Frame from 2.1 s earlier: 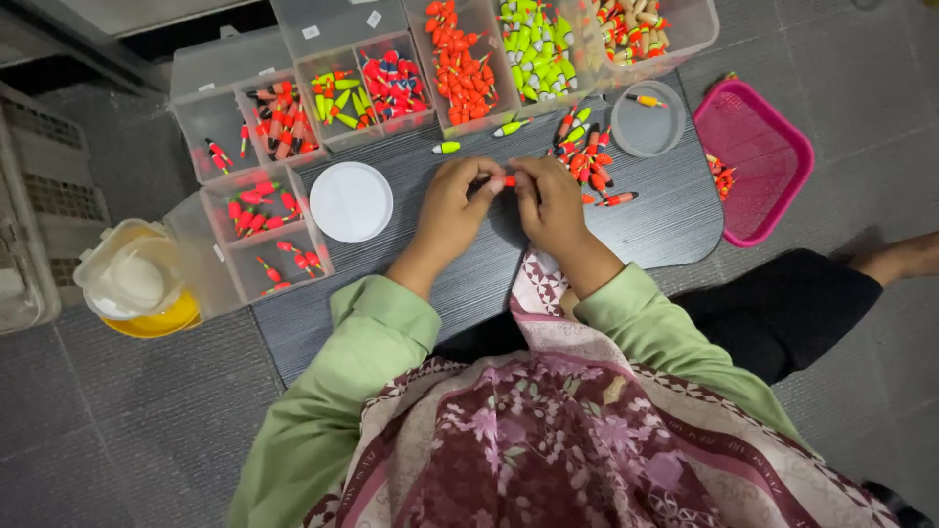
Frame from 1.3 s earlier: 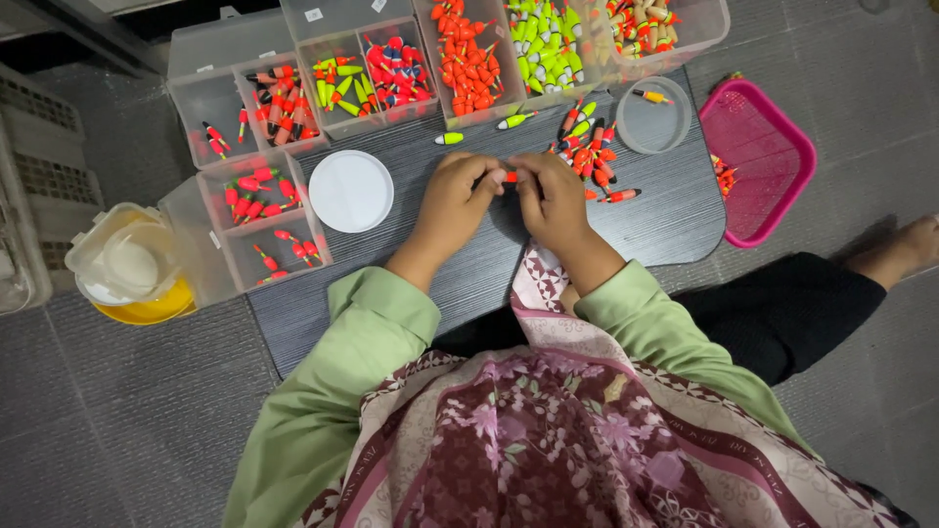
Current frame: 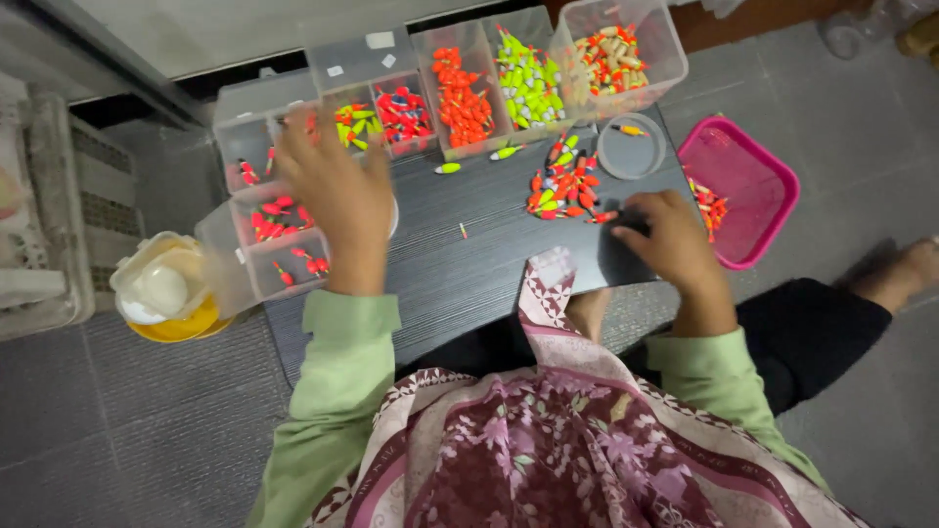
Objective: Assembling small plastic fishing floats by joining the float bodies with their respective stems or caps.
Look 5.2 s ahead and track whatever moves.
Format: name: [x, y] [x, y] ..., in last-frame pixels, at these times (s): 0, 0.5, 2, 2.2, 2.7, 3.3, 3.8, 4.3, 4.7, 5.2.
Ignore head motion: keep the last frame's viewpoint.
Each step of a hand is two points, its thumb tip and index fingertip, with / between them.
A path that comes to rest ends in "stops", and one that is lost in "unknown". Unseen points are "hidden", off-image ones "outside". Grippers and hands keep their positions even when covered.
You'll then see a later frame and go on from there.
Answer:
red float with black end: [605, 217] [532, 224] [501, 221] [502, 219] [501, 223] [502, 218] [501, 222] [504, 223] hidden hidden
left hand: [375, 141]/[330, 106] [514, 225]/[514, 221] [477, 228]/[486, 221] [476, 229]/[487, 222] [478, 229]/[489, 224] [481, 224]/[486, 224] [482, 227]/[488, 226] [483, 228]/[491, 226] [338, 149]/[351, 140] [502, 211]/[518, 202]
right hand: [619, 231]/[628, 205] [530, 234]/[536, 219] [511, 225]/[512, 218] [509, 226]/[512, 215] [512, 222]/[513, 218] [509, 228]/[518, 207] [507, 224]/[510, 216] [511, 224]/[512, 216] [594, 203]/[587, 195] [618, 196]/[632, 186]

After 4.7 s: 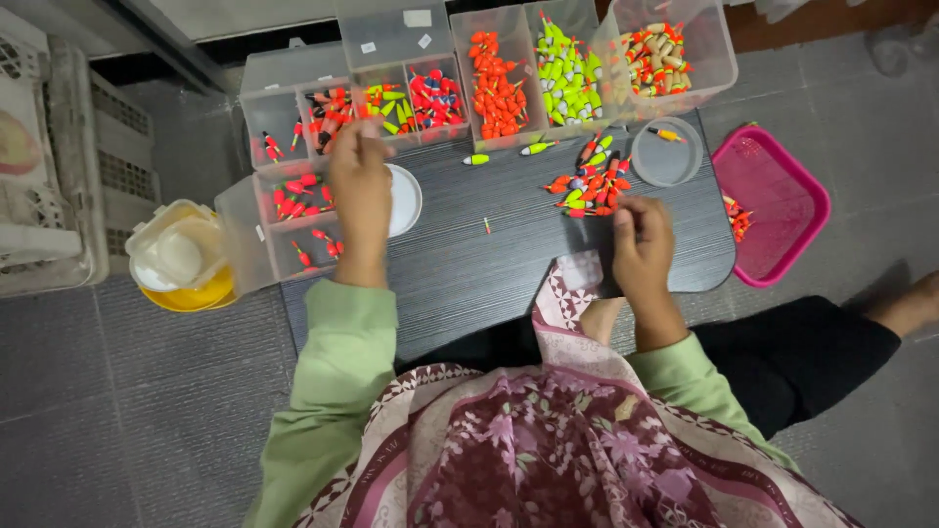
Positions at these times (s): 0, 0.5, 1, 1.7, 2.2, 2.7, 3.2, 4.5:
red float with black end: [578, 213] [578, 213] [579, 221] [556, 222] stops
left hand: [370, 133]/[383, 124] [531, 210]/[549, 201] [546, 223]/[547, 199] [541, 220]/[541, 231] stops
right hand: [626, 209]/[619, 200] [647, 202]/[663, 193] [597, 209]/[602, 205] [565, 225]/[562, 213] [561, 226]/[565, 220] [563, 225]/[565, 219] [558, 228]/[564, 213] [556, 232]/[563, 215]

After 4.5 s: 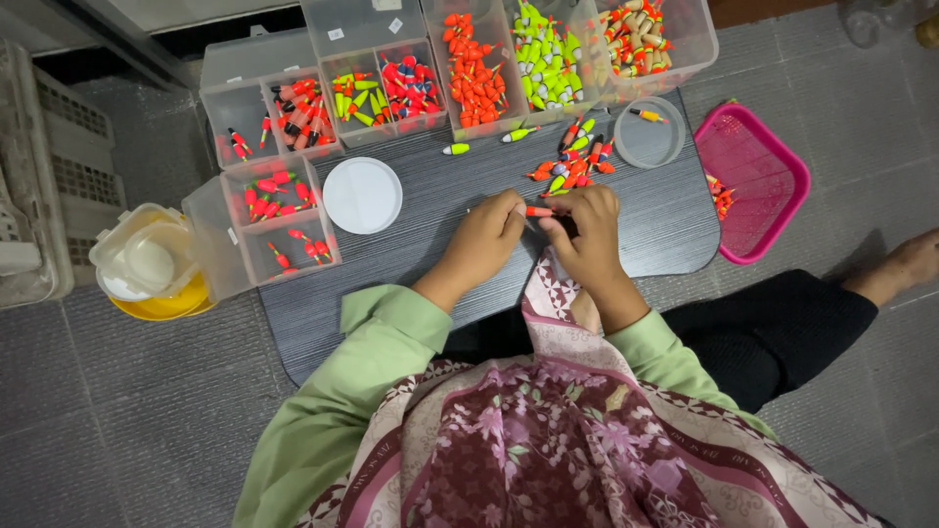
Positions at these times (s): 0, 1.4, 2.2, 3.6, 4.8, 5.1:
left hand: [519, 205]/[521, 217] [521, 205]/[521, 217] [510, 201]/[513, 205] [506, 175]/[504, 165] [507, 169]/[515, 167] [511, 182]/[517, 169]
right hand: [540, 221]/[547, 202] [542, 216]/[550, 209] [550, 221]/[549, 206] [581, 153]/[594, 143] [526, 186]/[529, 183] [528, 185]/[531, 184]

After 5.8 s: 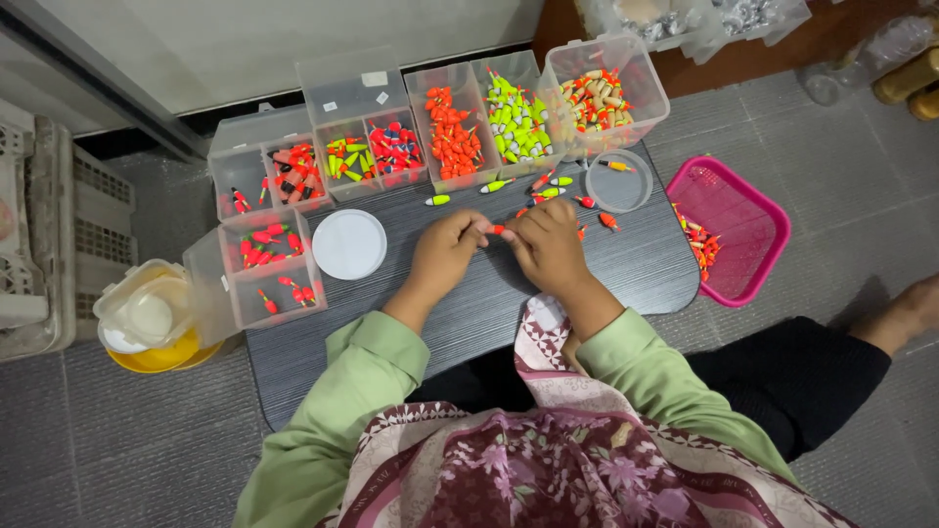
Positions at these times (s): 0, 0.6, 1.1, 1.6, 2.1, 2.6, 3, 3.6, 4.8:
red float with black end: [499, 229] [500, 230] [500, 227] [472, 208] hidden hidden hidden hidden hidden
red float with black end: hidden hidden hidden hidden hidden [544, 183] [504, 210] [491, 211] [498, 217]
left hand: [480, 223]/[489, 226] [489, 232]/[493, 220] [490, 231]/[492, 220] [459, 216]/[466, 204] [356, 188]/[334, 159] [493, 232]/[498, 219] [488, 218]/[484, 207] [485, 217]/[490, 207] [489, 220]/[489, 213]
right hand: [502, 230]/[508, 229] [501, 232]/[507, 233] [505, 228]/[508, 228] [508, 214]/[509, 216] [569, 187]/[573, 182] [541, 192]/[539, 174] [500, 218]/[502, 206] [504, 210]/[506, 220] [502, 215]/[508, 223]

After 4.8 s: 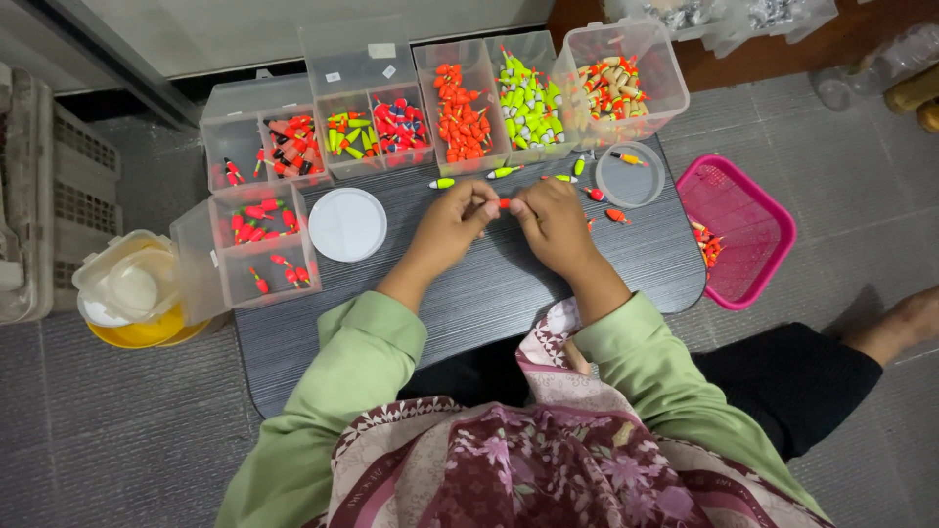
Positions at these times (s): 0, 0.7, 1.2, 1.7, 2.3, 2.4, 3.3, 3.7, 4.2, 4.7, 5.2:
right hand: [511, 202]/[516, 211] [512, 202]/[516, 211] [510, 202]/[515, 211] [510, 202]/[516, 209] [508, 204]/[515, 212] [507, 201]/[514, 206] [506, 214]/[509, 200] stops

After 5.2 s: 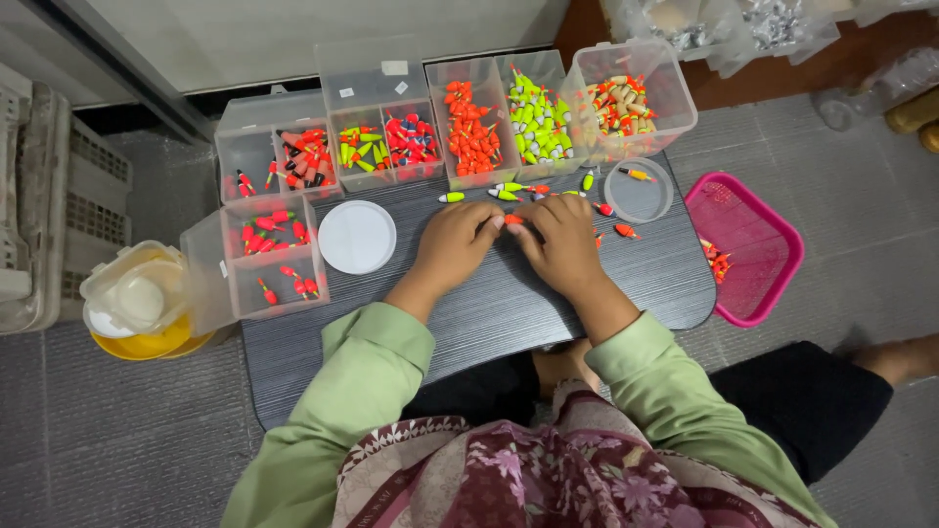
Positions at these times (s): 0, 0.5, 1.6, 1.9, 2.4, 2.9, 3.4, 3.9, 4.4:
left hand: [499, 219]/[505, 220] [501, 217]/[507, 217] [503, 214]/[511, 219] [467, 189]/[479, 189] [486, 206]/[490, 193] [479, 193]/[490, 201] [477, 188]/[491, 191] [477, 195]/[489, 199] [480, 197]/[490, 199]
right hand: [512, 227]/[518, 214] [519, 227]/[518, 213] [513, 223]/[520, 216] [526, 152]/[532, 124] [512, 205]/[518, 198] [501, 207]/[501, 201] [506, 196]/[501, 201] stops

